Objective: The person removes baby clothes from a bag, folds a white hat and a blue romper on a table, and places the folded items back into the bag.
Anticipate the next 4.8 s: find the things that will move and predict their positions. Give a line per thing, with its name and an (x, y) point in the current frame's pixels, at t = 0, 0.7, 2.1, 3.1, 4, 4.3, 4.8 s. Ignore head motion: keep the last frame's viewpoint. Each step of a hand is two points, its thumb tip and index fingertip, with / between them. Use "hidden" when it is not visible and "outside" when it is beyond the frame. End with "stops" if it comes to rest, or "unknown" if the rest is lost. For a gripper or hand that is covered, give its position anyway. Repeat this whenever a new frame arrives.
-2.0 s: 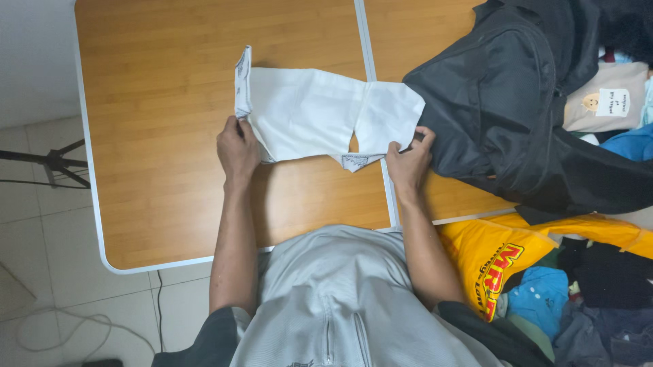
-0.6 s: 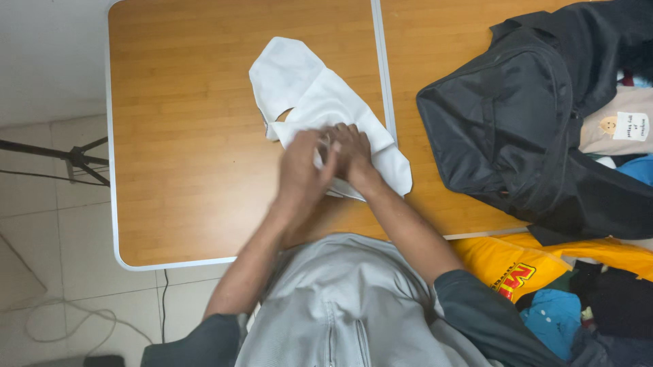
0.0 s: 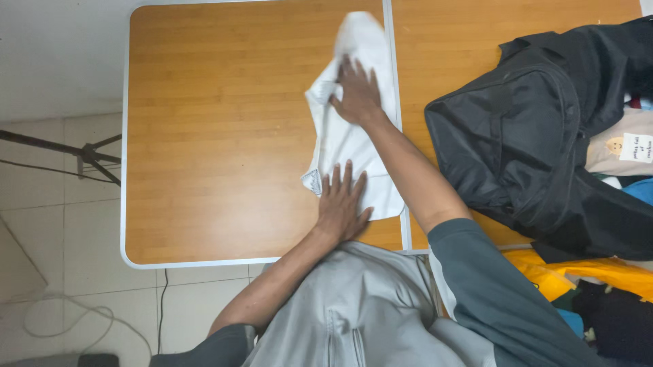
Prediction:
white embroidered baby vest: (352, 127) (320, 142) (311, 130) (312, 129) (338, 128) (336, 128) (338, 139)
left hand: (369, 208)/(360, 168) (326, 153)/(304, 126) (355, 166)/(337, 135) (329, 176)/(326, 155) (298, 158)/(293, 153) (338, 181)/(331, 166) (340, 153)/(322, 121)
right hand: (326, 101)/(336, 68) (330, 150)/(328, 116) (393, 157)/(403, 131) (360, 161)/(360, 151) (332, 159)/(336, 129) (336, 159)/(337, 130) (361, 145)/(369, 117)

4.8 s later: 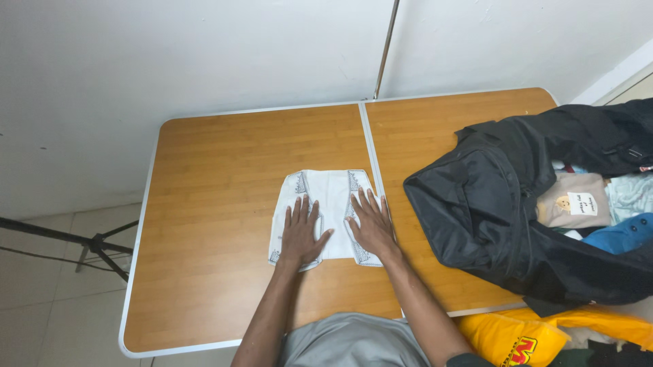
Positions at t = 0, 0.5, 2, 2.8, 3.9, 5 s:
white embroidered baby vest: (329, 214) (332, 217) (330, 217) (326, 219) (316, 224) (275, 256)
left hand: (331, 226)/(315, 200) (335, 234)/(318, 208) (290, 232)/(272, 222) (272, 221)/(281, 214) (316, 256)/(300, 236) (275, 224)/(274, 213)
right hand: (349, 219)/(354, 195) (349, 217)/(354, 194) (375, 220)/(387, 216) (374, 214)/(365, 211) (349, 207)/(345, 197) (266, 305)/(252, 298)

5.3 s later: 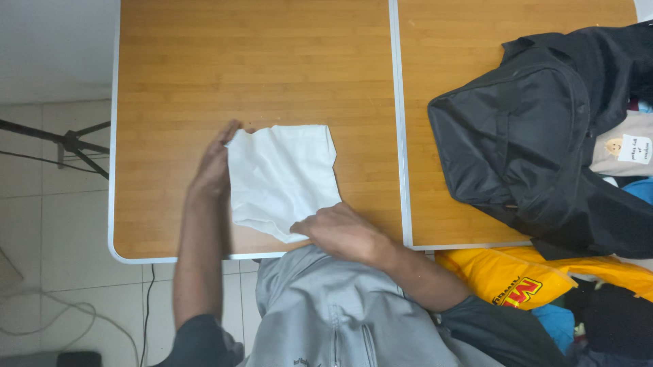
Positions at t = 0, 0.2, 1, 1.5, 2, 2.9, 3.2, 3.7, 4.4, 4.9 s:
white embroidered baby vest: (284, 180) (281, 185) (274, 186) (299, 141) (320, 136) (327, 142) (329, 156) (334, 153) (321, 146) (322, 151)
left hand: (241, 141)/(233, 122) (194, 168)/(187, 126) (285, 244)/(288, 211) (329, 146)/(311, 109) (339, 204)/(336, 179) (326, 210)/(330, 200) (321, 215)/(326, 207) (316, 143)/(317, 132) (292, 128)/(291, 120) (297, 151)/(289, 139)
right hand: (314, 233)/(291, 226) (306, 247)/(284, 238) (319, 236)/(305, 226) (333, 207)/(317, 192) (355, 195)/(350, 194) (368, 206)/(365, 203) (370, 215)/(360, 206) (366, 138)/(364, 131) (338, 145)/(342, 117) (345, 144)/(350, 112)

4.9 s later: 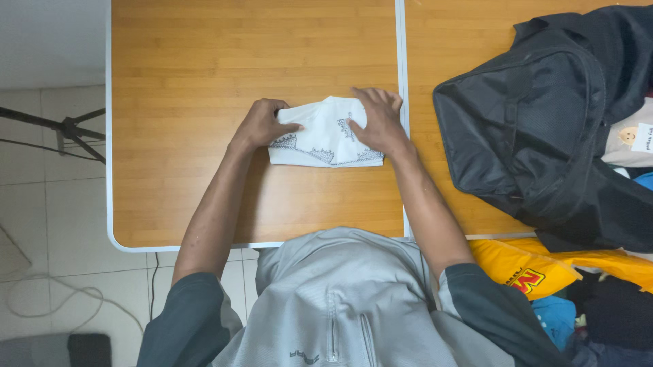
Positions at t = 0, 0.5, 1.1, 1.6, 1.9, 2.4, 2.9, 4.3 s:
white embroidered baby vest: (325, 133) (342, 104) (328, 139) (310, 149) (313, 148) (308, 142) (309, 143) (340, 143)
left hand: (300, 133)/(291, 120) (296, 114)/(296, 101) (281, 152)/(286, 146) (278, 182)/(278, 157) (285, 172)/(273, 161) (278, 147)/(267, 132) (266, 145)/(246, 140) (371, 155)/(357, 135)
right hand: (349, 124)/(354, 90) (377, 106)/(379, 99) (358, 173)/(356, 161) (336, 136)/(333, 116) (335, 137)/(336, 126) (337, 124)/(344, 110) (310, 166)/(314, 128) (377, 136)/(384, 114)

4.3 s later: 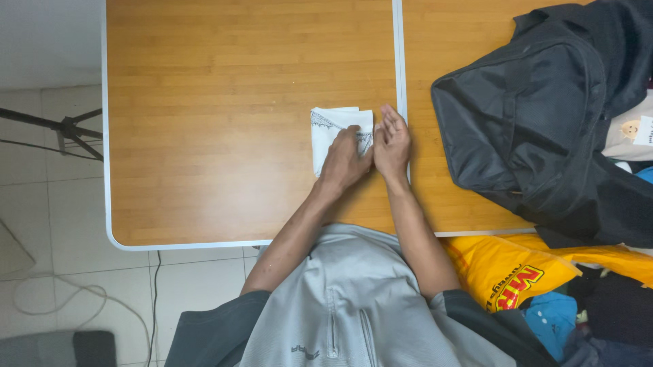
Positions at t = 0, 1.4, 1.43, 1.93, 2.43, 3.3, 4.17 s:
white embroidered baby vest: (340, 138) (349, 144) (351, 140) (424, 130) (583, 160) hidden (545, 245)
black duffel bag: (558, 122) (558, 122) (558, 122) (558, 122) outside (609, 144) (550, 172)
left hand: (371, 148)/(356, 129) (336, 143)/(332, 132) (337, 140)/(332, 128) (384, 101)/(381, 92) (520, 123)/(519, 126) (494, 139)/(467, 163) (441, 163)/(409, 189)
right hand: (377, 129)/(384, 108) (347, 154)/(368, 91) (348, 152)/(376, 88) (419, 143)/(416, 120) (561, 182)/(576, 145) unknown

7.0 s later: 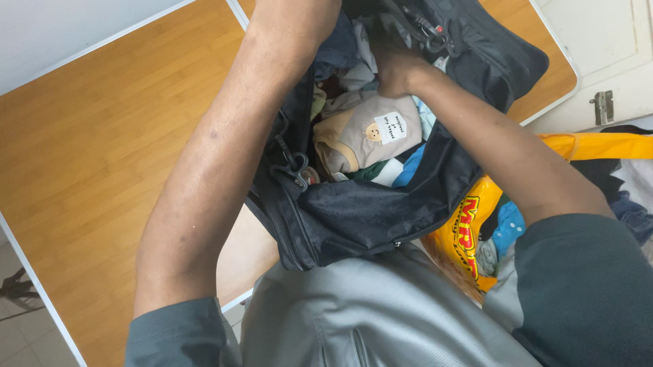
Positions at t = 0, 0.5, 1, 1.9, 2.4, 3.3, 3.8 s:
white embroidered baby vest: (372, 49) (382, 49) (383, 61) (383, 61) hidden hidden hidden
black duffel bag: hidden (374, 131) (368, 139) (395, 118) (409, 71) (451, 72) (451, 72)
yellow shopping bag: (536, 214) (536, 214) (536, 214) (536, 214) (536, 214) outside outside
right hand: (381, 83)/(370, 23) (355, 101)/(367, 48) (374, 163)/(356, 116) (416, 241)/(390, 226) (465, 160)/(439, 141) (613, 260)/(614, 249) (552, 263)/(571, 248)

